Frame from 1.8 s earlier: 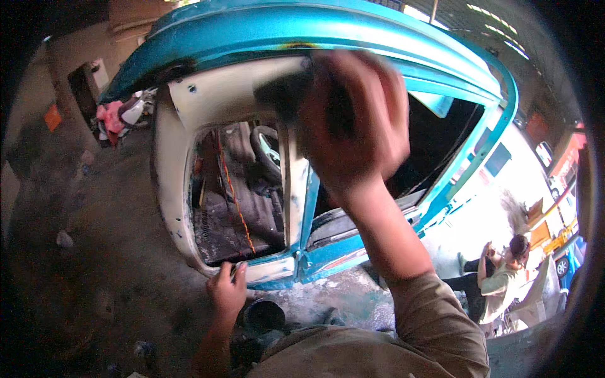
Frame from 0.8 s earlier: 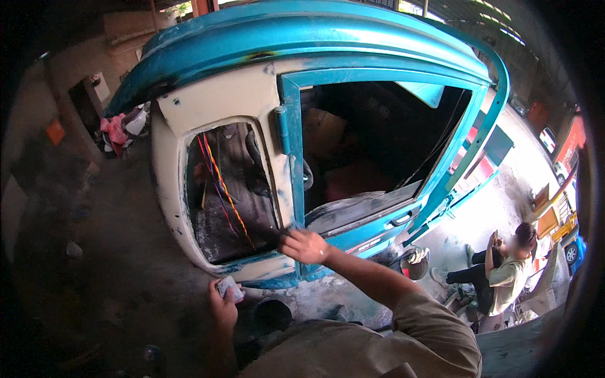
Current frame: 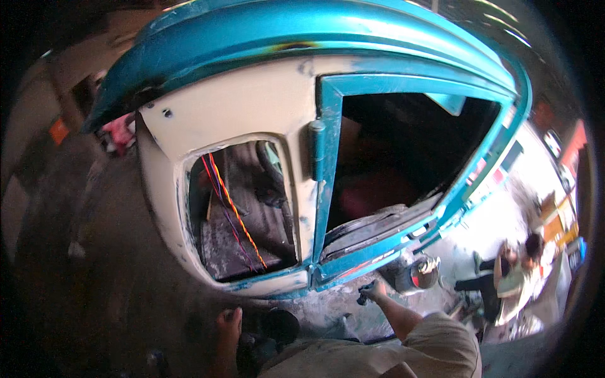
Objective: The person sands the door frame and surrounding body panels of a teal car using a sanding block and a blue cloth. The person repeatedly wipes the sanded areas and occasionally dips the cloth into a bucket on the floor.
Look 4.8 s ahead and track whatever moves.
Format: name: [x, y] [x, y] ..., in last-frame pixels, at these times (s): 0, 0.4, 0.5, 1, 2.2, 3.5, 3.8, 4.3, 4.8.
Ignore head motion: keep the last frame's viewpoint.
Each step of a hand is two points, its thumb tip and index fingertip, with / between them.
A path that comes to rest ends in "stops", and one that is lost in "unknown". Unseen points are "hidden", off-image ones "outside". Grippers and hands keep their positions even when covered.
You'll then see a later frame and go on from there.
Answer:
blue cloth: [364, 295] [324, 312] [312, 319] [280, 329] hidden [266, 328] [244, 318] [315, 3] outside
sanding block with gray sandpaper: [230, 317] [208, 318] [212, 319] [234, 325] [285, 340] [296, 372] [293, 348] [306, 299] [270, 122]
left hand: [239, 308]/[238, 314] [217, 318]/[210, 322] [219, 319]/[214, 320] [238, 321]/[236, 321] [274, 330]/[273, 329] [261, 335]/[259, 322] [226, 324]/[232, 309] outside outside
right hand: [360, 294]/[369, 289] [331, 313]/[337, 310] [318, 320]/[322, 317] [277, 332]/[282, 334] [285, 344]/[286, 348] [294, 367]/[298, 364] [292, 348]/[293, 343] [301, 302]/[310, 285] [254, 151]/[297, 120]

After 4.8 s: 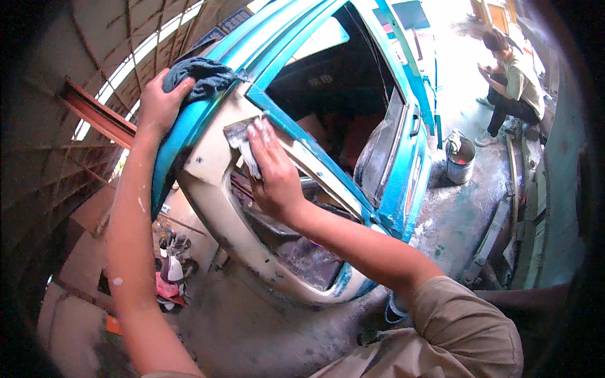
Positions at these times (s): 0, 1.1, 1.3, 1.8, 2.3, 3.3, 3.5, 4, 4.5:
sanding block with gray sandpaper: [245, 140] [239, 133] [239, 121] [240, 138] [235, 114] [238, 118] [248, 146] [303, 130] [254, 118]
left hand: [193, 79]/[181, 79] [218, 89]/[210, 68] [218, 89]/[209, 69] [206, 96]/[221, 70] [214, 86]/[201, 79] [231, 88]/[212, 80] [221, 87]/[211, 79] [219, 87]/[222, 79] [221, 84]/[219, 77]
right hand: [253, 162]/[254, 126] [231, 159]/[247, 117] [231, 153]/[246, 111] [234, 162]/[251, 124] [225, 141]/[245, 101] [225, 153]/[250, 107] [256, 179]/[256, 138] [285, 140]/[310, 117] [260, 132]/[261, 121]

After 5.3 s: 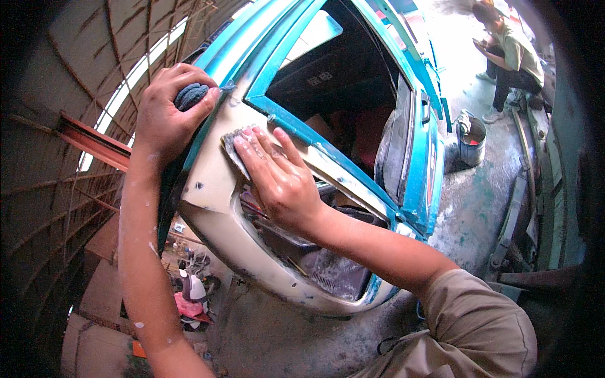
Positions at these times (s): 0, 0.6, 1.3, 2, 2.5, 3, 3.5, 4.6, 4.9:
blue cloth: [192, 95] [197, 97] [197, 94] [196, 91] [193, 94] [196, 89] [201, 83] stops
sanding block with gray sandpaper: [239, 148] [237, 124] [246, 143] [246, 134] [234, 121] [244, 133] [246, 127] [250, 143] [241, 98]
right hand: [255, 173]/[241, 137] [249, 153]/[241, 113] [258, 162]/[245, 124] [246, 155]/[252, 120] [252, 152]/[243, 114] [265, 154]/[245, 131] [267, 147]/[247, 130] [265, 160]/[252, 137] [254, 125]/[249, 102]

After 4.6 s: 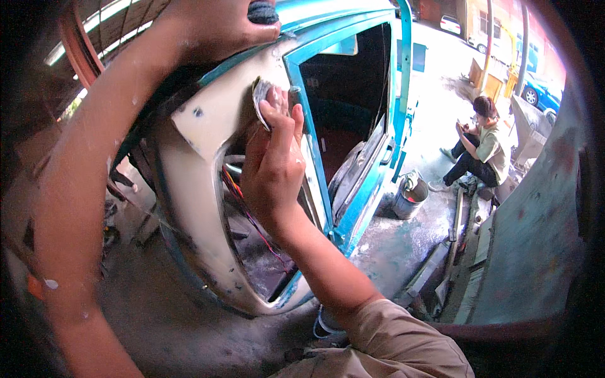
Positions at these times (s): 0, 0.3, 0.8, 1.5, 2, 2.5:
blue cloth: [263, 13] [258, 17] [273, 45] [322, 105] [384, 245] [374, 267]
sanding block with gray sandpaper: [265, 99] [287, 54] [374, 165] [384, 214] [369, 232] hidden
left hand: [270, 34]/[257, 15] [272, 29]/[258, 13] [274, 38]/[263, 23] [394, 125]/[384, 124] [397, 244]/[384, 242] [371, 256]/[362, 250]
right hand: [268, 124]/[273, 95] [279, 85]/[292, 62] [373, 184]/[376, 164] [396, 216]/[392, 204] [384, 233]/[366, 230] [382, 250]/[365, 252]

